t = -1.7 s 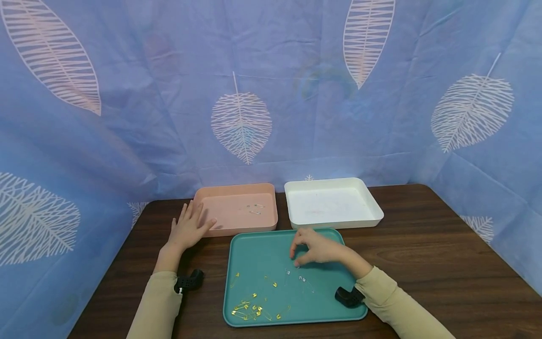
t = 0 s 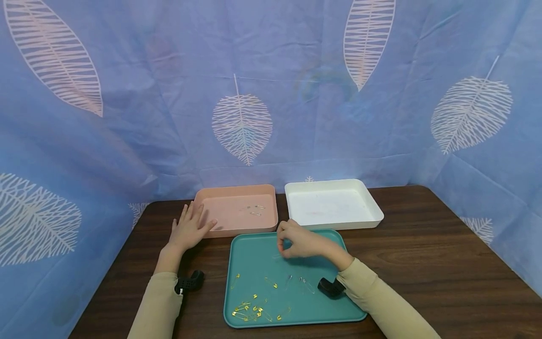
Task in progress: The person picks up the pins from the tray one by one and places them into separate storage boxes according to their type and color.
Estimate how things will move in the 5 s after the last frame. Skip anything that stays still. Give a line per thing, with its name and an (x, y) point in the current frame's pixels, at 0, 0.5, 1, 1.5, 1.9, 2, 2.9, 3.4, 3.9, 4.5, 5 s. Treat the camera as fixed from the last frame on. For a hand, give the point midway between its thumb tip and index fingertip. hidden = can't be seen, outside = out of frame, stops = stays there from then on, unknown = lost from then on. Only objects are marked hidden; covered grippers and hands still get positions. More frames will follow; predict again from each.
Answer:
silver safety pin: (285, 258) (272, 244) (260, 226) (253, 216) (247, 215) (246, 215) (241, 215) (241, 223) stops
right hand: (289, 255) (276, 241) (266, 224) (259, 213) (254, 212) (253, 212) (249, 210) (253, 211) (266, 212) (280, 216) (285, 233)

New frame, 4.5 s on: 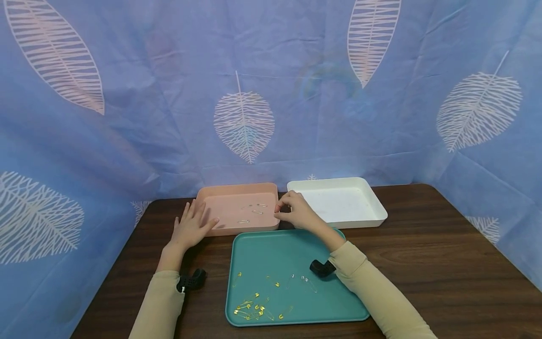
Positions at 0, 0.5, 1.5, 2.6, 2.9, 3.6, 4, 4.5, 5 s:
silver safety pin: (290, 279) (290, 279) (290, 279) (291, 279) (290, 277) (279, 257) (270, 243) (258, 228) (252, 220)
right hand: (282, 215) (287, 232) (295, 271) (298, 279) (297, 274) (285, 254) (276, 241) (265, 226) (258, 217)

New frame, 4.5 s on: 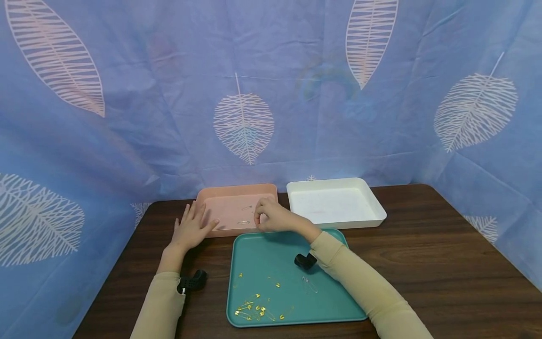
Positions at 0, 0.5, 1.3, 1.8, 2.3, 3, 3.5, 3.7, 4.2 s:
silver safety pin: (258, 229) (252, 220) (242, 215) (241, 215) (243, 220) stops
right hand: (265, 227) (258, 218) (249, 213) (247, 211) (249, 210) (264, 215) (282, 222) (288, 227) (300, 238)

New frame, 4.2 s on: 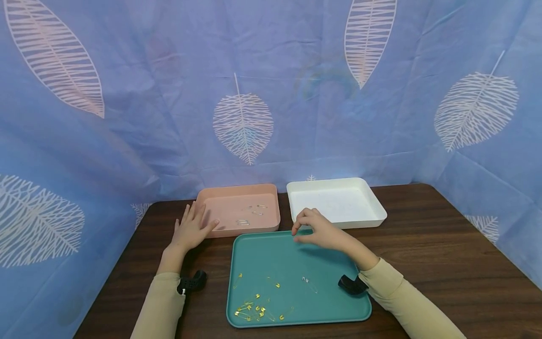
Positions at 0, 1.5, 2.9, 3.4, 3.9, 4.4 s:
silver safety pin: (303, 283) (302, 283) (298, 272) (284, 257) (270, 237) (258, 227)
right hand: (300, 238) (310, 282) (303, 268) (289, 254) (275, 234) (262, 223)

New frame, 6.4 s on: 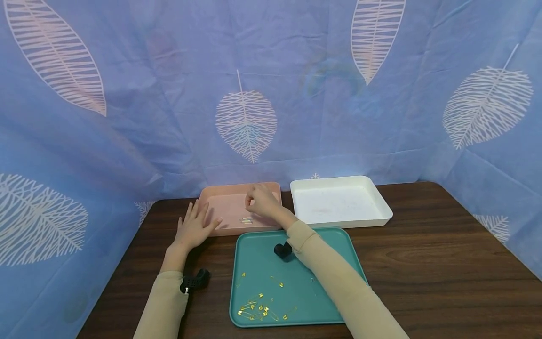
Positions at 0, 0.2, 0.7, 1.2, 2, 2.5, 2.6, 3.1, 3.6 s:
right hand: (254, 208) (257, 211) (266, 216) (280, 222) (298, 240) (306, 253) (308, 258) (316, 275) (319, 281)

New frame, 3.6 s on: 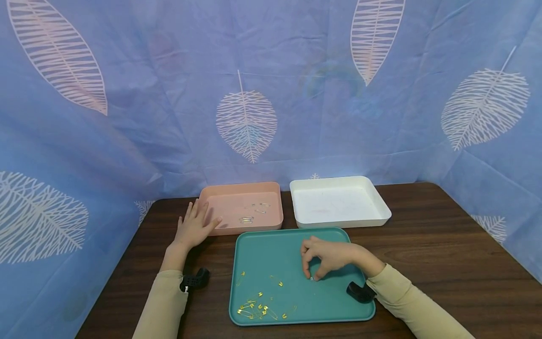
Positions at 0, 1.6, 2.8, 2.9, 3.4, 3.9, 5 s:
silver safety pin: (313, 283) (296, 266) (272, 230) (270, 228) (262, 219) (254, 216) (248, 213)
right hand: (318, 280) (301, 263) (277, 227) (276, 225) (268, 216) (262, 213) (255, 210)

